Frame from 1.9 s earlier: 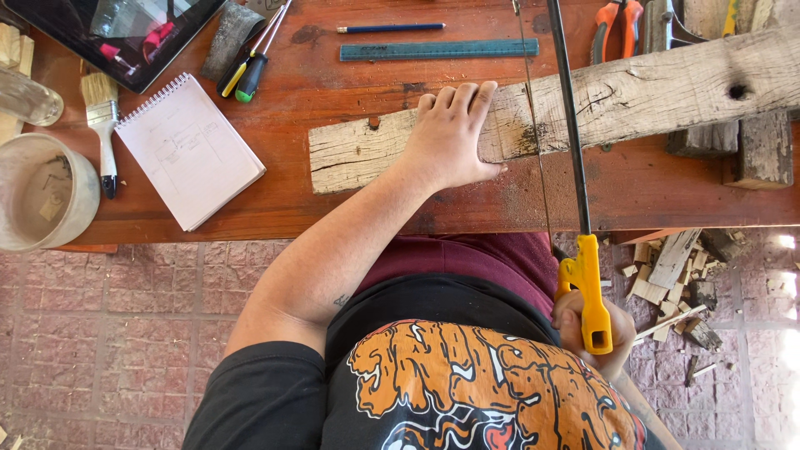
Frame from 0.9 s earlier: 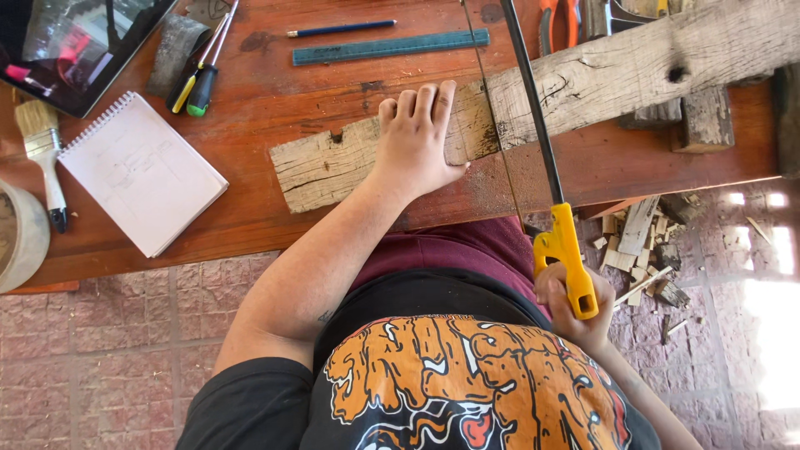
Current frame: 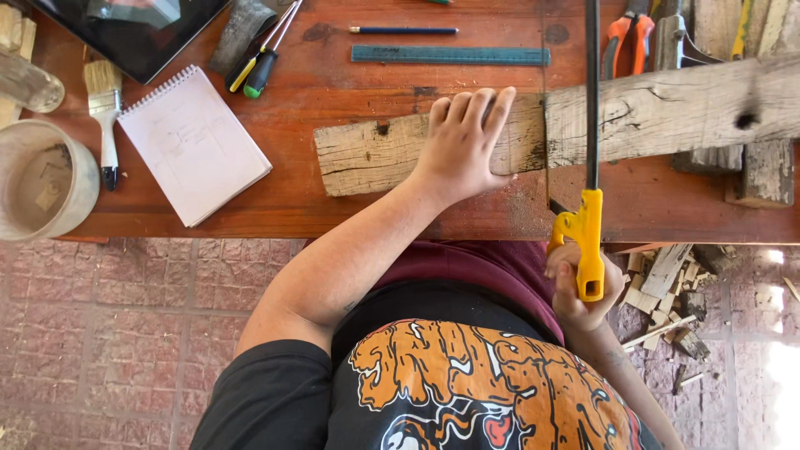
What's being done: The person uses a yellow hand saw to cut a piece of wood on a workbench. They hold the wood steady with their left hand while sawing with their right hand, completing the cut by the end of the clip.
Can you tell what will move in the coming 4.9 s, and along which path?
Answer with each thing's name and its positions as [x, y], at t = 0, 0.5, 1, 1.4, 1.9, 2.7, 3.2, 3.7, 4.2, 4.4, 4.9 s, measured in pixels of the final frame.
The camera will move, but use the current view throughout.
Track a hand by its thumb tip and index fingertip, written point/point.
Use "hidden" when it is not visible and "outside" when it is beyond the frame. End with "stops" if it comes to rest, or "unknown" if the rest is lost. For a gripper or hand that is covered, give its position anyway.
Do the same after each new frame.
yellow-handled hacksaw: [591, 204] [580, 202] [598, 233] [590, 202] [597, 198] [601, 240] [606, 232] [598, 163] [599, 145] [598, 244] [605, 195]
left hand: [505, 171]/[514, 85] [529, 150]/[509, 85] [516, 130]/[498, 94] [513, 129]/[496, 95] [515, 129]/[496, 98] [513, 123]/[496, 96] [511, 124]/[495, 96] [515, 127]/[495, 100] stops
right hand: [558, 264]/[557, 276] [552, 254]/[550, 272] [571, 286]/[563, 305] [563, 263]/[556, 278] [570, 263]/[566, 276] [575, 290]/[566, 309] [571, 283]/[570, 312] [572, 242]/[566, 262] [571, 231]/[564, 248] [567, 290]/[561, 309] [574, 261]/[570, 280]

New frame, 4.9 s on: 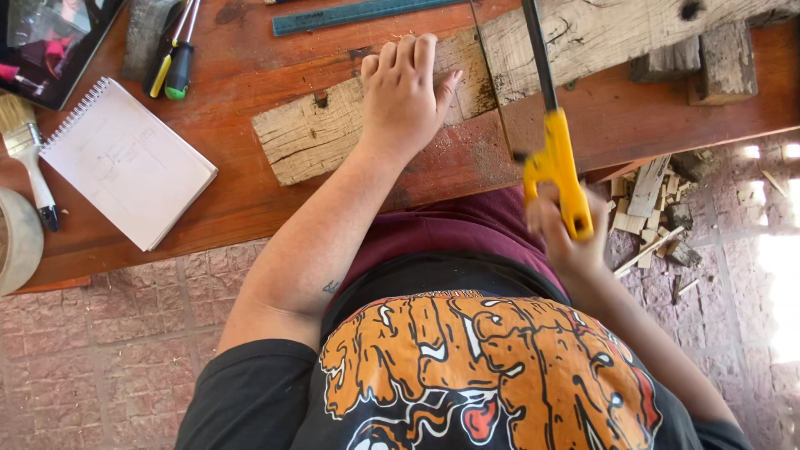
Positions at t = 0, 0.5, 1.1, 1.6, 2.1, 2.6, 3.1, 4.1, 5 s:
yellow-handled hacksaw: [556, 125] [551, 83] [556, 119] [538, 78] [542, 64] [548, 177] [545, 120] [552, 143] [561, 123]
left hand: [457, 70]/[430, 47] [460, 66]/[432, 42] [458, 64]/[433, 42] [459, 59]/[433, 41] [463, 125]/[428, 35] [460, 135]/[428, 36] [473, 133]/[429, 35] [454, 127]/[433, 36] [461, 128]/[431, 35]
right hand: [539, 200]/[538, 221] [539, 180]/[538, 198] [545, 195]/[549, 206] [528, 168]/[532, 179] [532, 160]/[529, 169] [537, 239]/[541, 254] [542, 190]/[540, 206] [531, 218]/[531, 233] [551, 200]/[558, 216]

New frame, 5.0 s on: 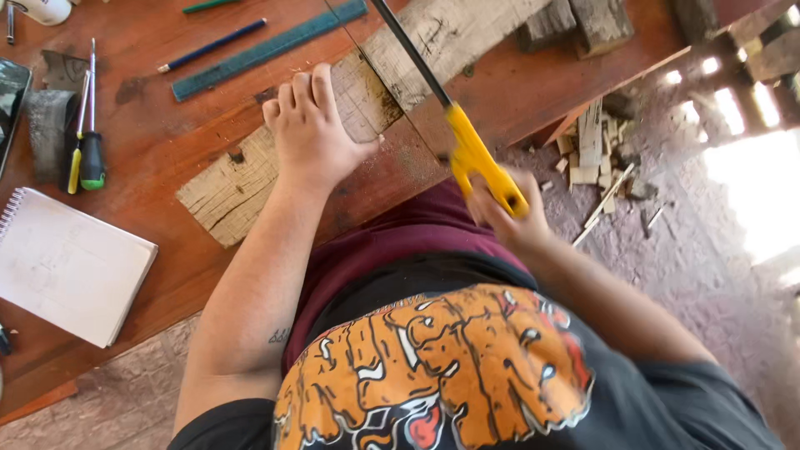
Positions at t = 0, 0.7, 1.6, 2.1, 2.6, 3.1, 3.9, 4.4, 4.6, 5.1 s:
yellow-handled hacksaw: [459, 120] [459, 115] [494, 181] [414, 92] [496, 183] [495, 178] [444, 87] [460, 113] [483, 127] [474, 138]
long weathered wooden plank: [410, 60] [399, 75] [413, 53] [419, 59] [418, 53] [414, 63] [412, 56] [423, 55] [429, 68] [461, 105]
left hand: [381, 143]/[324, 67] [382, 139]/[323, 58] [382, 143]/[327, 65] [395, 150]/[325, 64] [377, 143]/[326, 64] [376, 141]/[325, 56] [387, 148]/[323, 68] [378, 120]/[325, 61] [369, 144]/[340, 86] [386, 171]/[394, 129]
right hand: [471, 192]/[481, 205] [472, 190]/[486, 201] [505, 240]/[512, 257] [447, 185]/[451, 194] [500, 245]/[504, 260] [505, 224]/[506, 235] [459, 179]/[465, 184] [475, 205]/[484, 217] [493, 225]/[502, 237] [503, 247]/[508, 257]

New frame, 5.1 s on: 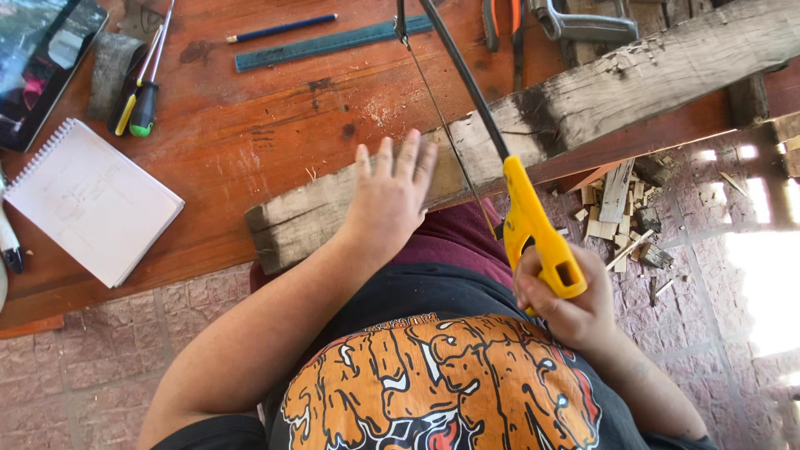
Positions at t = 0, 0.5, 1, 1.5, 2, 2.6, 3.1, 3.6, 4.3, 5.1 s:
yellow-handled hacksaw: [515, 171] [499, 159] [515, 199] [515, 193] [516, 190] [511, 195] [524, 103] [604, 88] [582, 128] [588, 143]
long weathered wooden plank: [506, 138] [499, 101] [494, 107] [489, 111] [487, 111] [481, 103] [481, 102] [481, 101] [485, 102] [492, 82]
left hand: [420, 184]/[437, 146] [414, 182]/[397, 87] [433, 182]/[400, 96] [434, 182]/[403, 99] [428, 180]/[401, 100] [432, 172]/[393, 90] [428, 168]/[390, 88] [428, 85]/[412, 40] [435, 172]/[396, 86] [412, 159]/[399, 64]
right hand: [522, 281]/[524, 292] [487, 260]/[492, 270] [509, 266]/[506, 283] [504, 260]/[504, 277] [507, 271]/[507, 296] [513, 267]/[513, 283] [540, 221]/[545, 223] [583, 227]/[590, 237] [582, 242]/[592, 247] [576, 237]/[576, 247]

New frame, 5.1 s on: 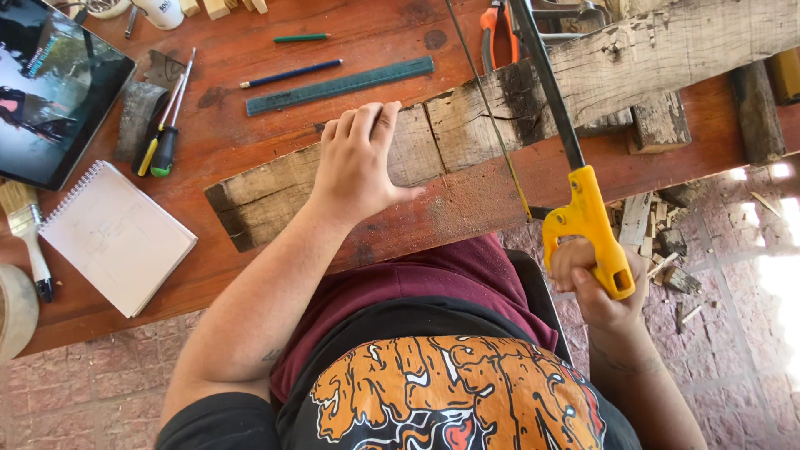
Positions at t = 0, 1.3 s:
yellow-handled hacksaw: [582, 181] [499, 164]
long weathered wooden plank: [488, 117] [470, 131]
left hand: [410, 191]/[394, 103] [224, 189]/[229, 176]
right hand: [571, 276]/[571, 286] [496, 243]/[503, 263]

